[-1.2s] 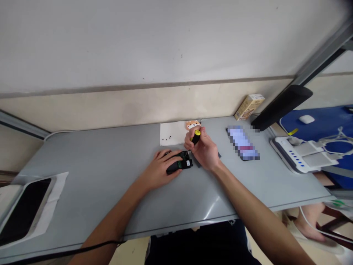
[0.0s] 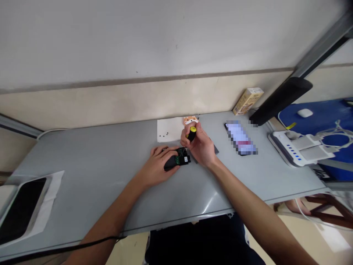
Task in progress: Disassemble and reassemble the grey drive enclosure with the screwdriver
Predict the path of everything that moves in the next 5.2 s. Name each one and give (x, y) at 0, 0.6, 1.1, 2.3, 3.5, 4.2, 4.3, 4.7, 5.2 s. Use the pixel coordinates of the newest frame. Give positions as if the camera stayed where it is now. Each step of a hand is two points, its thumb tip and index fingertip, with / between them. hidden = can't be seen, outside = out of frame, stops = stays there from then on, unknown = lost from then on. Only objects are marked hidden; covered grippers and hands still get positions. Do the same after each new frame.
black and yellow screwdriver: (191, 135) (191, 136) (192, 137) (193, 138) (193, 139) (196, 138) (196, 137) (199, 136) (203, 134)
left hand: (177, 165)/(180, 155) (180, 164)/(179, 153) (180, 164)/(180, 155) (180, 164)/(180, 154) (180, 164)/(180, 155) (180, 163)/(180, 155) (178, 161)/(179, 155) (173, 155)/(174, 156) (163, 144)/(162, 145)
right hand: (204, 120)/(188, 135) (204, 120)/(190, 134) (202, 121)/(190, 135) (207, 122)/(192, 137) (205, 122)/(191, 138) (205, 121)/(194, 136) (205, 122)/(196, 135) (211, 120)/(207, 129) (213, 119)/(208, 127)

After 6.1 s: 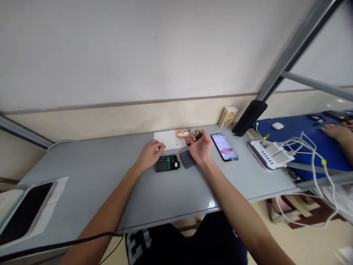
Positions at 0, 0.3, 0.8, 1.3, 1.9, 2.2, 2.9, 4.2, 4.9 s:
black and yellow screwdriver: (193, 141) (175, 142) (166, 142) (167, 141) (166, 143) stops
left hand: (165, 147)/(166, 149) (162, 153)/(160, 159) stops
right hand: (202, 130)/(199, 136) (182, 129)/(181, 136) (169, 130)/(169, 139) (169, 130)/(169, 139) (168, 131)/(168, 140) (167, 132)/(167, 141) stops

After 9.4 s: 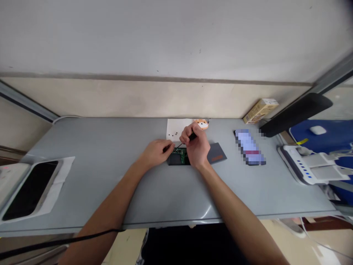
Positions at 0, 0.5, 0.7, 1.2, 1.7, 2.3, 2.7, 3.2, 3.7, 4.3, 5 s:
black and yellow screwdriver: (189, 138) (189, 140) (188, 140) (189, 139) (190, 139) (198, 136) (233, 126) (232, 129) (215, 140) (212, 139) (212, 137)
green circuit board: (183, 155) (183, 155) (183, 155) (183, 155) (183, 155) (183, 155) (183, 155) (186, 156) (185, 150) (191, 174) (191, 174)
grey enclosure lid with red lettering: (214, 154) (214, 154) (214, 154) (214, 154) (214, 154) (214, 154) (214, 154) (214, 154) (209, 155) (206, 154) (202, 151)
left hand: (174, 146)/(171, 152) (174, 146)/(171, 152) (174, 146)/(172, 152) (174, 146)/(172, 152) (173, 146)/(171, 152) (175, 149)/(176, 151) (188, 136)/(187, 136) (186, 165)/(189, 146) (183, 161)/(187, 142) (183, 163)/(187, 152) (166, 145)/(170, 141)
right hand: (194, 126)/(192, 137) (194, 126)/(192, 137) (193, 126)/(191, 137) (195, 125)/(192, 137) (195, 126)/(193, 137) (208, 122)/(204, 131) (245, 117)/(239, 124) (224, 125)/(219, 129) (204, 144)/(205, 138) (202, 142)/(203, 139) (202, 142)/(202, 136)

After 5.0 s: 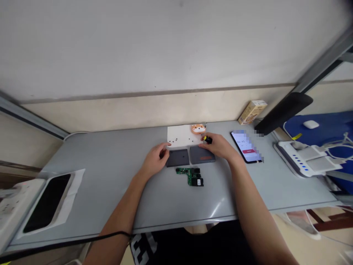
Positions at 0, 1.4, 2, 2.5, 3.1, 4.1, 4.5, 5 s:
black and yellow screwdriver: (210, 140) (204, 142) (206, 143) (219, 168) (213, 176) (209, 176) (196, 147) (197, 153)
green circuit board: (192, 176) (192, 176) (192, 176) (192, 176) (191, 176) (189, 178) (180, 148) (181, 156)
left hand: (168, 151)/(171, 146) (167, 150)/(171, 148) (168, 151)/(172, 149) (167, 151)/(170, 147) (166, 150)/(169, 146) (160, 152)/(165, 155) (163, 153)/(166, 154) (163, 152)/(167, 153)
right hand: (200, 145)/(200, 140) (197, 144)/(196, 141) (200, 144)/(199, 141) (206, 167)/(203, 165) (198, 188)/(198, 174) (195, 190)/(192, 179) (186, 157)/(185, 150) (186, 164)/(186, 158)

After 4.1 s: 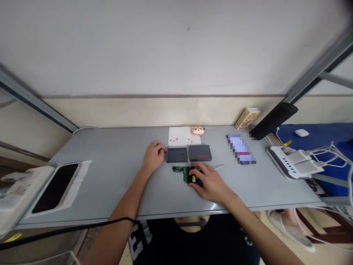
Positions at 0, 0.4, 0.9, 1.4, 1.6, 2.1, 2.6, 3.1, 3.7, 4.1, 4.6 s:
black and yellow screwdriver: (205, 173) (195, 146) (195, 151) (196, 152) (197, 151) (198, 150) (197, 153) (221, 139) (207, 138) (206, 138) (210, 138)
green circuit board: (187, 174) (180, 146) (180, 154) (181, 155) (181, 155) (181, 155) (182, 156) (185, 156) stops
left hand: (161, 150)/(165, 153) (163, 151)/(167, 152) (164, 150)/(168, 151) (165, 152)/(169, 152) (166, 152)/(169, 152) (167, 153)/(170, 152) (167, 153)/(170, 152) (187, 162)/(190, 148) stops
right hand: (191, 185)/(190, 174) (185, 154)/(185, 148) (185, 161)/(184, 155) (185, 161)/(184, 155) (185, 161)/(185, 155) (185, 161)/(185, 155) (186, 164)/(185, 156) (233, 130)/(222, 130) (210, 132)/(207, 137) (214, 130)/(207, 136) (219, 129)/(211, 136)

